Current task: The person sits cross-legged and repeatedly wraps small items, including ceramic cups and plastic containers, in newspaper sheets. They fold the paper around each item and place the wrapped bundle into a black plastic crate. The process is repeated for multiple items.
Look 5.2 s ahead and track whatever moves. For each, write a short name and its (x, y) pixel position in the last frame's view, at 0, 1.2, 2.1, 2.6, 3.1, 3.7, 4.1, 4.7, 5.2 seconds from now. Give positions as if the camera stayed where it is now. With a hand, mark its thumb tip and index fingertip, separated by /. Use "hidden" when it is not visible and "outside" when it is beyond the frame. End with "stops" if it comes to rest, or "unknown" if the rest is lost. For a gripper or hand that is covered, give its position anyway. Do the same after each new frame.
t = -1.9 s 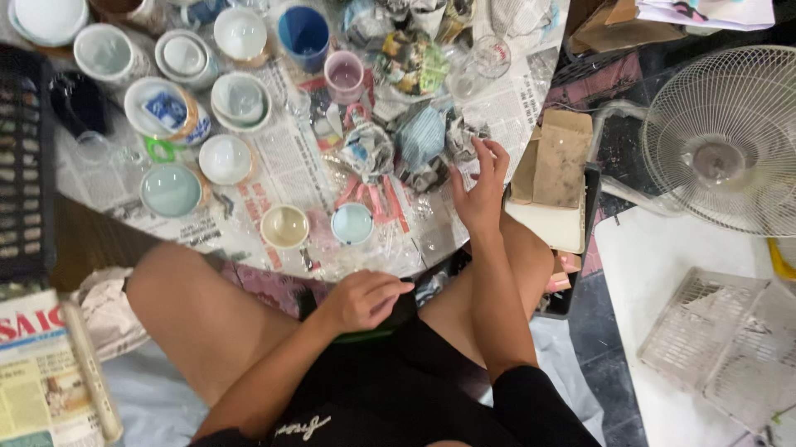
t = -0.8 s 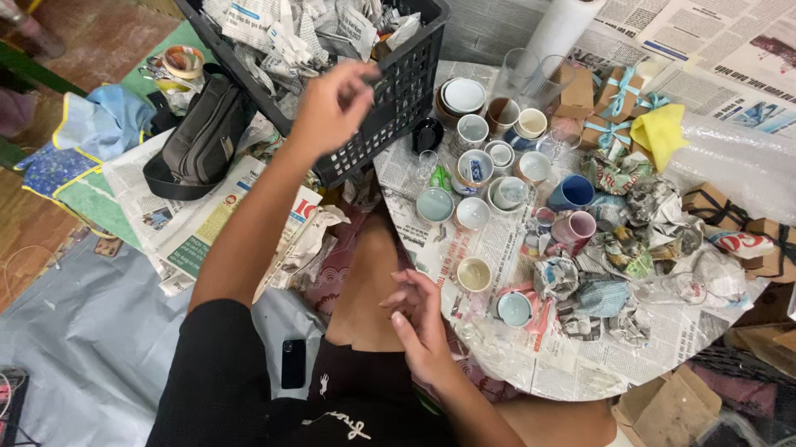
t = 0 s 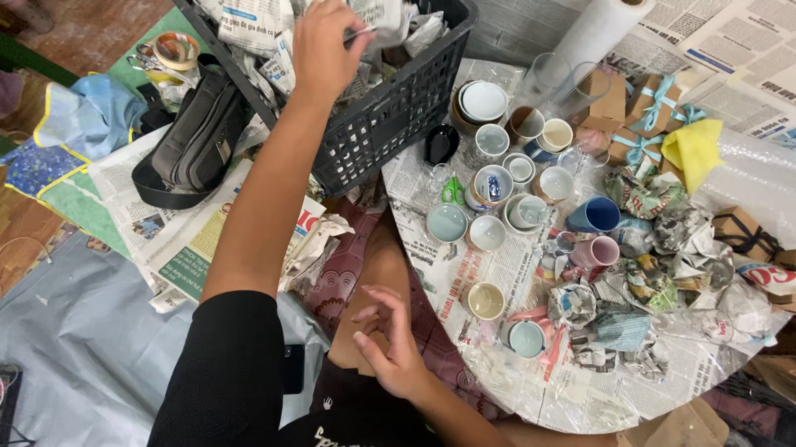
newspaper sheet with blue headline and water-drop logo: (383, 22) (432, 374) (434, 426) (344, 387) (339, 386) (383, 380) (393, 362) stops
clear drinking glass with red logo: (692, 324) (692, 324) (692, 324) (692, 324) (692, 324) (692, 324) (692, 324) (692, 324) (605, 373)
left hand: (373, 35)/(356, 31) (375, 328)/(382, 337) outside outside/(313, 445) outside/(379, 411) (407, 428)/(434, 404) (415, 423)/(438, 399) (417, 421)/(432, 398) (389, 422)/(397, 406)
right hand: (358, 339)/(370, 292) (466, 410)/(466, 390) (514, 413)/(499, 395) (384, 348)/(382, 343) (377, 356)/(400, 333) (564, 418)/(594, 402) (655, 382)/(722, 393) (675, 391)/(743, 414) (657, 429)/(642, 393)

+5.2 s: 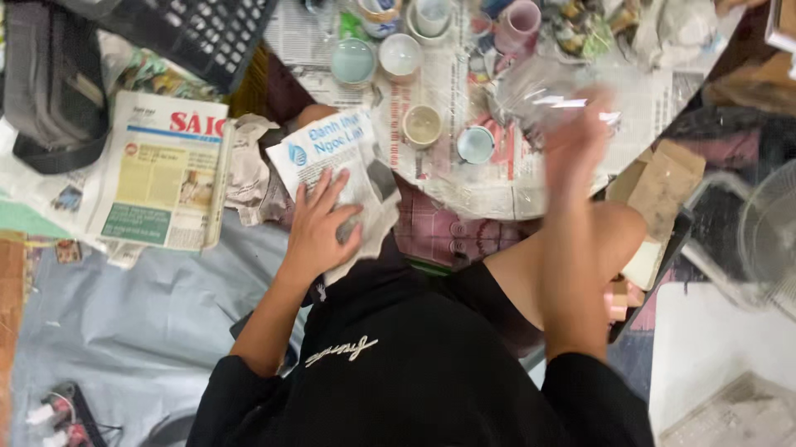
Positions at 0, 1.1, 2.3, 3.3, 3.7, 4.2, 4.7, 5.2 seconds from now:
newspaper sheet with blue headline and water-drop logo: (342, 174) (321, 231) (334, 221) (341, 208) (338, 204) (318, 214) (308, 212) (304, 206)
clear drinking glass with red logo: (553, 97) (317, 159) (316, 162) (305, 166) (305, 163) (288, 169) (287, 183) (285, 197)
left hand: (359, 225)/(359, 209) (304, 174)/(295, 142) (313, 191)/(292, 149) (307, 200)/(287, 153) (304, 197)/(284, 155) (294, 187)/(282, 154) (284, 183)/(288, 166) (291, 201)/(286, 182)
right hand: (602, 109)/(587, 89) (340, 189)/(351, 139) (358, 186)/(362, 141) (359, 171)/(360, 160) (358, 169)/(361, 147) (340, 183)/(332, 129) (340, 201)/(334, 155) (339, 182)/(336, 173)

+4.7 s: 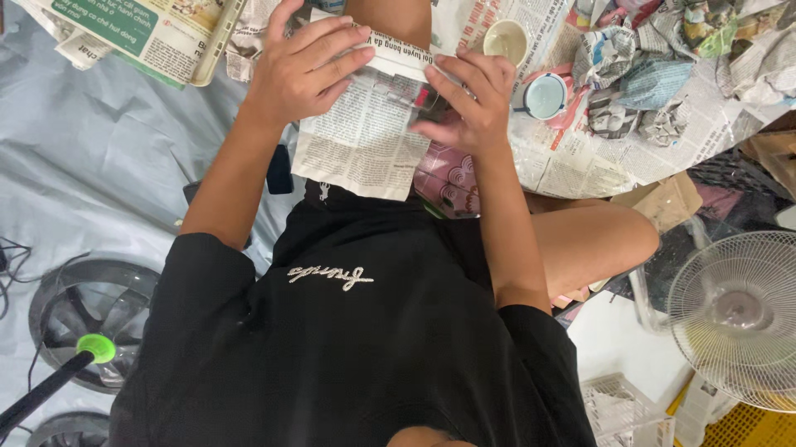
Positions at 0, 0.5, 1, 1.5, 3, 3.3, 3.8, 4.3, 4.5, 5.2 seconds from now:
newspaper sheet with blue headline and water-drop logo: (363, 122) (365, 113) (375, 108) (379, 114) (372, 176) (367, 182) (367, 194) (429, 188) (441, 183) (639, 132)
clear drinking glass with red logo: (388, 84) (384, 102) hidden hidden hidden hidden hidden hidden hidden hidden
left hand: (343, 73)/(363, 56) (348, 100)/(355, 75) (351, 104)/(364, 64) (353, 118)/(359, 79) (357, 198)/(373, 181) (356, 205)/(359, 165) (350, 207)/(351, 170) (407, 203)/(423, 154) (412, 198)/(426, 146) (653, 133)/(682, 90)
right hand: (406, 125)/(428, 70) (417, 104)/(421, 92) (406, 125)/(409, 72) (401, 132)/(405, 73) (394, 207)/(393, 158) (405, 203)/(389, 168) (404, 238)/(418, 192) (499, 224)/(501, 213) (528, 243)/(521, 207) (696, 182)/(727, 164)

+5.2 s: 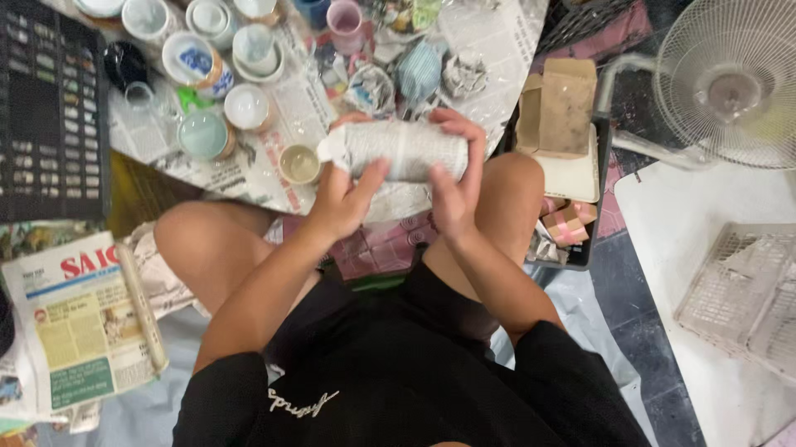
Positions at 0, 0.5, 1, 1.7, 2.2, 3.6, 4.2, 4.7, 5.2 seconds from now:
newspaper sheet with blue headline and water-drop logo: (396, 150) (476, 49) outside outside outside stops
left hand: (382, 161)/(368, 119) (485, 23)/outside outside (487, 1)/outside (416, 111)/(422, 84) outside outside outside outside
right hand: (434, 166)/(446, 127) (505, 64)/(510, 43) (471, 59)/(500, 28) (446, 61)/(456, 41) (426, 132)/(422, 115) (163, 247)/(124, 205) (157, 221)/(128, 182) (158, 225)/(132, 189) (231, 229)/(207, 192)

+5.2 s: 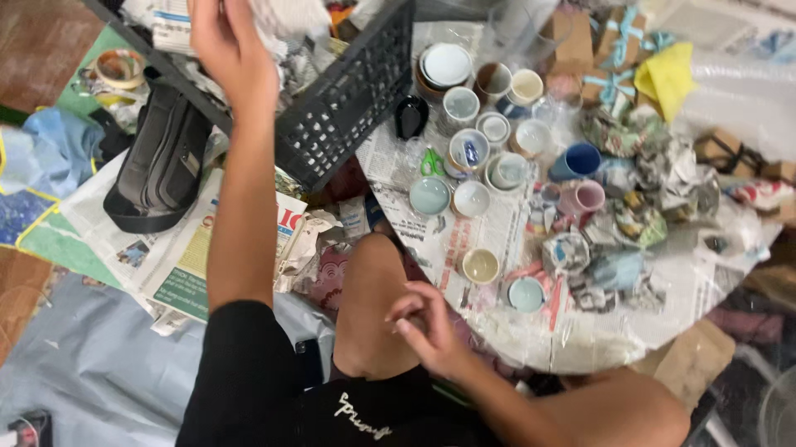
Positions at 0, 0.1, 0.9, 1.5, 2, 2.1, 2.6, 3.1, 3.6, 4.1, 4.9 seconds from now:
newspaper sheet with blue headline and photo: (292, 15) (358, 103) (513, 355) (509, 348) (480, 346) (480, 349) (511, 355) (514, 344) (504, 364) (477, 418) (344, 415)
left hand: (249, 20)/(252, 14) (315, 99)/(321, 96) (500, 355)/(504, 332) (484, 333)/(487, 331) (476, 311)/(473, 305) (475, 305)/(471, 302) (491, 336)/(490, 325) (476, 319)/(478, 317) (485, 350)/(480, 345) (486, 399)/(486, 388) (291, 436)/(357, 397)
right hand: (402, 324)/(409, 284) (427, 324)/(436, 286) (508, 362)/(518, 357) (522, 377)/(508, 356) (510, 378)/(504, 375) (512, 370)/(497, 371) (559, 373)/(510, 346) (567, 358)/(533, 326) (530, 357)/(545, 348) (459, 390)/(457, 357) (368, 401)/(341, 408)

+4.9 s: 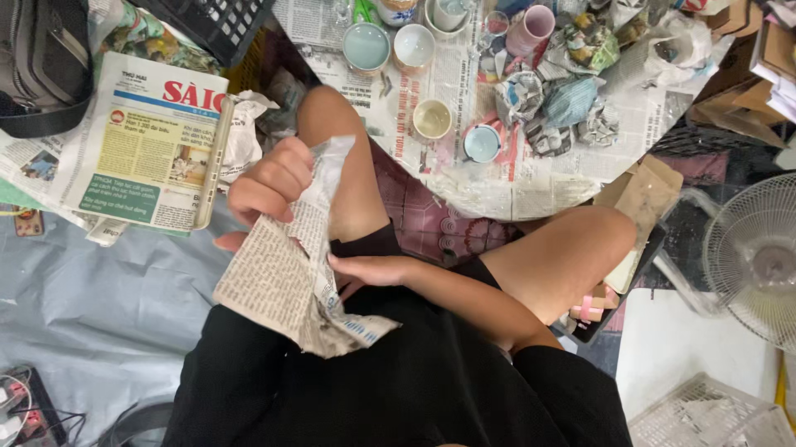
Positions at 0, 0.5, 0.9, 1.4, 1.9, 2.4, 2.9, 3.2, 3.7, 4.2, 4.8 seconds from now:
newspaper sheet with blue headline and photo: (296, 261) (297, 197) (316, 164) (299, 180) (294, 177) (282, 195) (308, 184) (326, 180) (332, 179) (307, 194) (326, 207)
small light blue ceramic cup: (483, 143) (483, 143) (483, 143) (481, 134) (484, 123) (301, 174) (300, 183) (309, 196) (304, 190) hidden hidden
left hand: (216, 255)/(285, 215) (169, 235)/(238, 206) (311, 180)/(299, 164) (372, 205)/(371, 163) (363, 196)/(360, 177) (367, 230)/(367, 213) (258, 188)/(241, 174) (283, 207)/(275, 192) (317, 216)/(300, 193) (301, 215)/(294, 184) (307, 171)/(314, 158)
right hand: (328, 257)/(307, 274) (377, 180)/(381, 156) (380, 161)/(409, 110) (461, 154)/(472, 134) (467, 142)/(474, 140) (316, 199)/(313, 190) (312, 207)/(312, 197) (319, 211)/(312, 193) (350, 152)/(377, 113) (321, 212)/(308, 186) (370, 221)/(372, 203)

